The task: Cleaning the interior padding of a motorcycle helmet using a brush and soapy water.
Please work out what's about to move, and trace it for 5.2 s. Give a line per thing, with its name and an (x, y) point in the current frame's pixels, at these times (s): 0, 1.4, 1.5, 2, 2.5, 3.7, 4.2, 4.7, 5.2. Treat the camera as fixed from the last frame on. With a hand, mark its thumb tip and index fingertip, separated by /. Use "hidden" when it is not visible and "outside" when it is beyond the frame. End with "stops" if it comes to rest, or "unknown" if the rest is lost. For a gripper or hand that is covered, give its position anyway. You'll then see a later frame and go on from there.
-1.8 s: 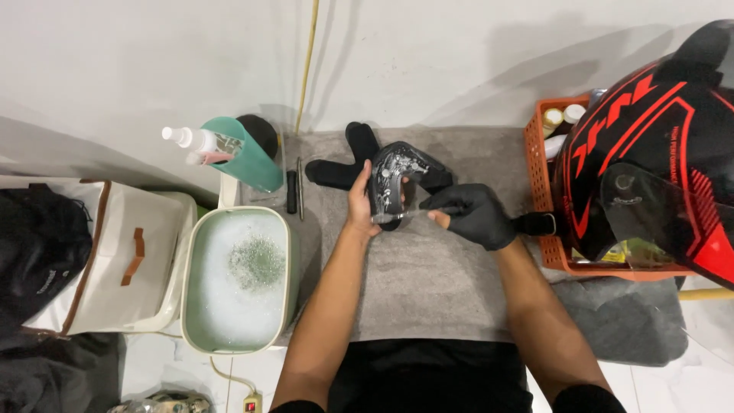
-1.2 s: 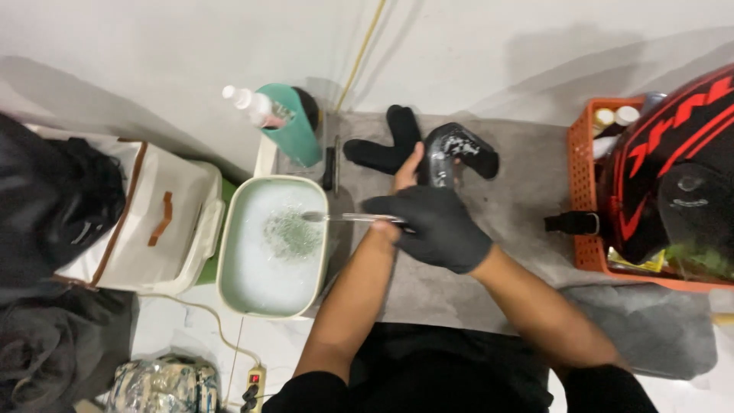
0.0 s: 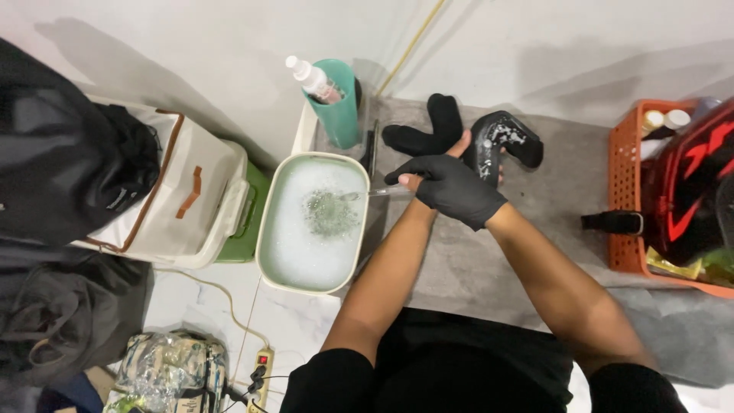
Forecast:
black V-shaped helmet cheek pad: (498, 130) (482, 139) (485, 138) (483, 141) stops
clear plastic toothbrush: (388, 192) (497, 191) (502, 175) (496, 192) (498, 180) (496, 191) (499, 186) stops
left hand: (405, 178)/(393, 156) (453, 126)/(483, 152) (457, 124)/(487, 152) (460, 140)/(476, 158) (457, 137)/(475, 159) (444, 135)/(473, 155) (445, 136)/(471, 154) (446, 138)/(471, 156) (455, 135)/(474, 154)
right hand: (394, 175)/(393, 178) (513, 186)/(517, 176) (513, 187)/(518, 176) (510, 191)/(513, 181) (510, 189)/(513, 178) (512, 193)/(517, 185) (513, 186)/(516, 176) (507, 189)/(512, 178) (510, 183)/(513, 173)

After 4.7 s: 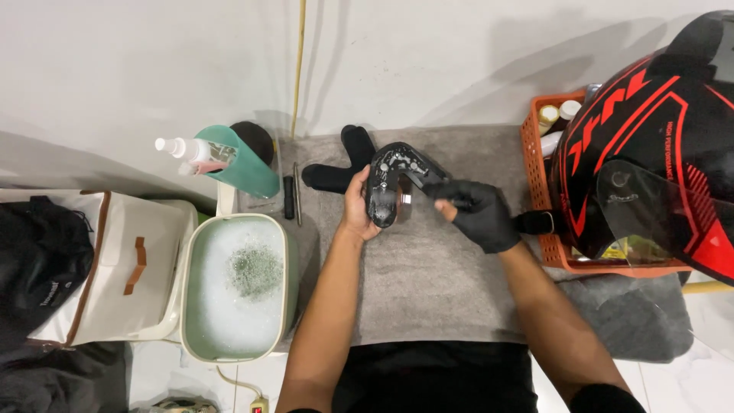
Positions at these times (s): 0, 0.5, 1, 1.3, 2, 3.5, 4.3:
clear plastic toothbrush: (420, 200) (421, 200) (420, 202) (429, 176) (430, 186) (437, 172) (428, 183)
left hand: (366, 165)/(396, 177) (372, 162)/(396, 176) (379, 168)/(397, 178) (380, 169)/(398, 180) (382, 172)/(401, 184) (375, 174)/(396, 179) (372, 171)/(394, 179)
right hand: (430, 206)/(432, 195) (432, 199)/(434, 189) (434, 199)/(437, 189) (441, 190)/(447, 180) (442, 184)/(446, 176) (446, 175)/(446, 169) (439, 187)/(441, 182)

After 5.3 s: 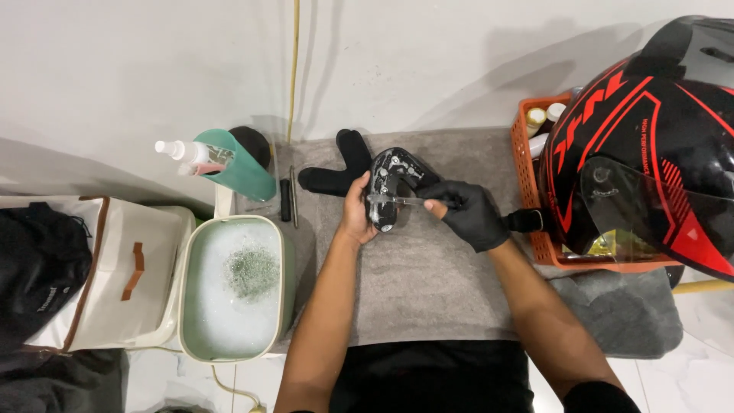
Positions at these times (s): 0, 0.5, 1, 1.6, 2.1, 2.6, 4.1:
right hand: (421, 207)/(423, 196) (421, 211)/(423, 203) (427, 203)/(430, 195) (420, 202)/(424, 193) (418, 212)/(422, 200) (425, 213)/(427, 202) (429, 189)/(432, 183)

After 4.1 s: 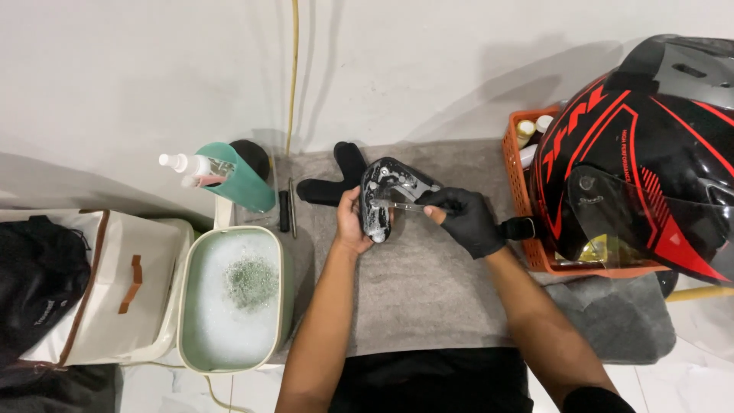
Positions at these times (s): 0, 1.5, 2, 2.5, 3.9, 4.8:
clear plastic toothbrush: (413, 206) (415, 200) (419, 193) (424, 185) (418, 194) (419, 190)

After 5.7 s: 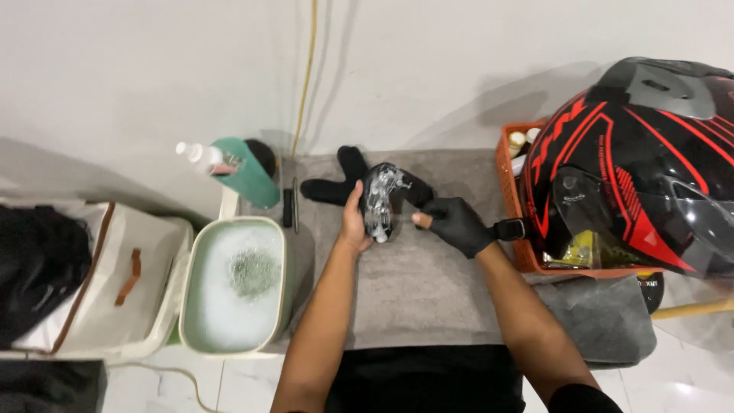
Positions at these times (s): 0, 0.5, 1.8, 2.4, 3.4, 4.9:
black V-shaped helmet cheek pad: (385, 182) (389, 179) (403, 176) (344, 93) (384, 104) (395, 121)
clear plastic toothbrush: (407, 216) (396, 227) (324, 221) (490, 123) (467, 161) (490, 143)
left hand: (359, 178)/(386, 186) (364, 176)/(391, 185) (345, 190)/(364, 179) (306, 123)/(358, 120) (348, 108)/(398, 118) (359, 130)/(405, 141)
right hand: (415, 212)/(418, 215) (403, 226)/(407, 239) (345, 216)/(337, 206) (518, 142)/(525, 130) (506, 151)/(499, 152) (516, 134)/(513, 132)

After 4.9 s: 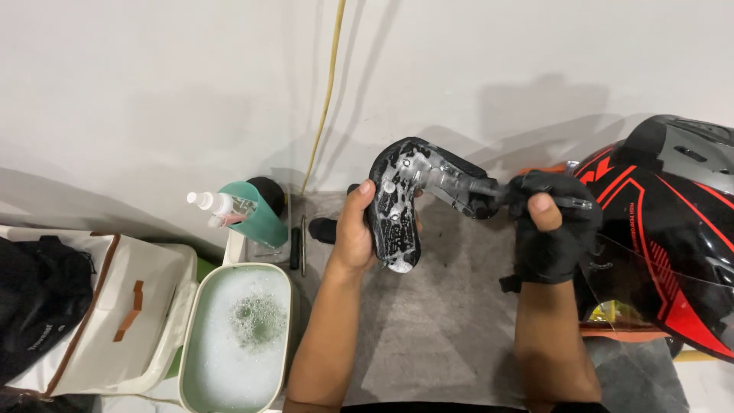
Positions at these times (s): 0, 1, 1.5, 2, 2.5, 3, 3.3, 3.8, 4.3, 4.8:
black V-shaped helmet cheek pad: (406, 169) (390, 166) (402, 180) (397, 188) (405, 203) (411, 212) (387, 188) (373, 192) (357, 194) (353, 189)
clear plastic toothbrush: (505, 193) (513, 191) (509, 202) (511, 204) (504, 219) (504, 223) (504, 210) (516, 218) (535, 219) (535, 218)
left hand: (369, 178)/(416, 189) (351, 183)/(405, 190) (365, 192)/(397, 206) (362, 191)/(389, 206) (369, 200)/(391, 215) (375, 202)/(396, 218) (350, 189)/(379, 213) (329, 186)/(375, 212) (307, 203)/(376, 201) (299, 202)/(367, 193)
right hand: (533, 186)/(530, 182) (567, 177)/(564, 174) (542, 194)/(539, 189) (539, 194)/(533, 201) (525, 191)/(516, 206) (521, 195)/(516, 207) (527, 193)/(535, 203) (545, 200)/(548, 208) (589, 203)/(580, 206) (589, 207)/(586, 204)

